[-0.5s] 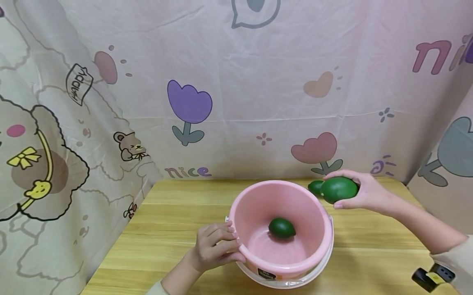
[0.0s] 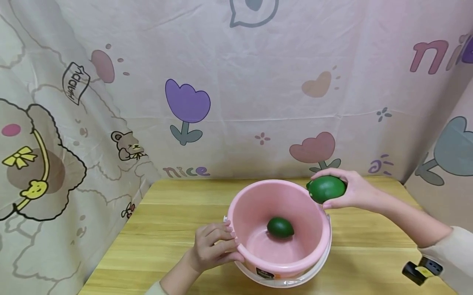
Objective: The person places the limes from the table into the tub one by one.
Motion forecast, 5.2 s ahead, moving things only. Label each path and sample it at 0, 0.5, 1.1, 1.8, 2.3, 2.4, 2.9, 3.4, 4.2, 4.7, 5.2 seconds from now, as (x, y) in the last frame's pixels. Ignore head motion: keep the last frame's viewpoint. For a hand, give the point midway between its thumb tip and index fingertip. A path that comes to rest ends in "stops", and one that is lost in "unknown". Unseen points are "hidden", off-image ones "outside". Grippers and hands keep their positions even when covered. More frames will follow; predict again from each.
green lime: (327, 189) (316, 193) (303, 200) (292, 207) (258, 237) stops
right hand: (316, 193) (305, 198) (291, 205) (282, 212) (283, 210) (283, 209) (283, 208) (284, 206) (288, 200) (292, 196) (296, 191)

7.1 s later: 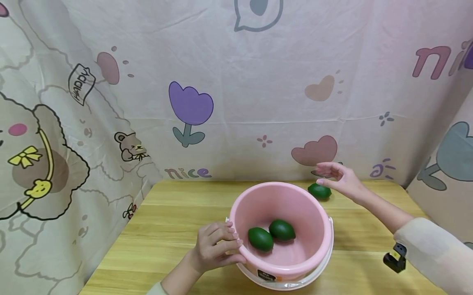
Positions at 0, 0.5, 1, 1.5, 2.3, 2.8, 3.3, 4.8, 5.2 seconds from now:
right hand: (315, 175) (321, 171) (317, 172) (318, 172) (317, 174) (315, 176) (315, 180) (313, 186) (312, 188)

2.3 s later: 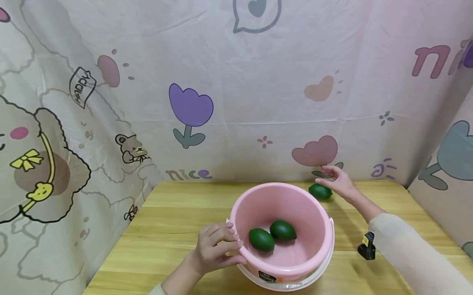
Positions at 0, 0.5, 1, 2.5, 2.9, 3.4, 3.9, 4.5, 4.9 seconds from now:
right hand: (317, 174) (315, 176) (315, 180) (314, 187) stops

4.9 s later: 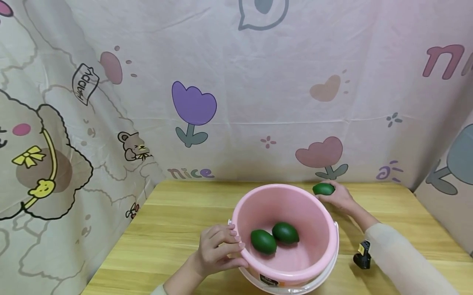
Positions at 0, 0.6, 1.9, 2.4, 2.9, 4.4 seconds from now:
green lime: (324, 189) (326, 187) (329, 185) (329, 184) (331, 183) (334, 184)

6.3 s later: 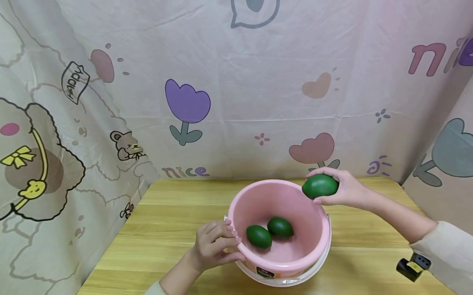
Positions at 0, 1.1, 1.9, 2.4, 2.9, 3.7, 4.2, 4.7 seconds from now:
green lime: (320, 187) (305, 209) (293, 215) (288, 210) (289, 249) stops
right hand: (309, 190) (292, 214) (279, 220) (275, 215) (275, 211) (281, 208) (286, 206) unknown

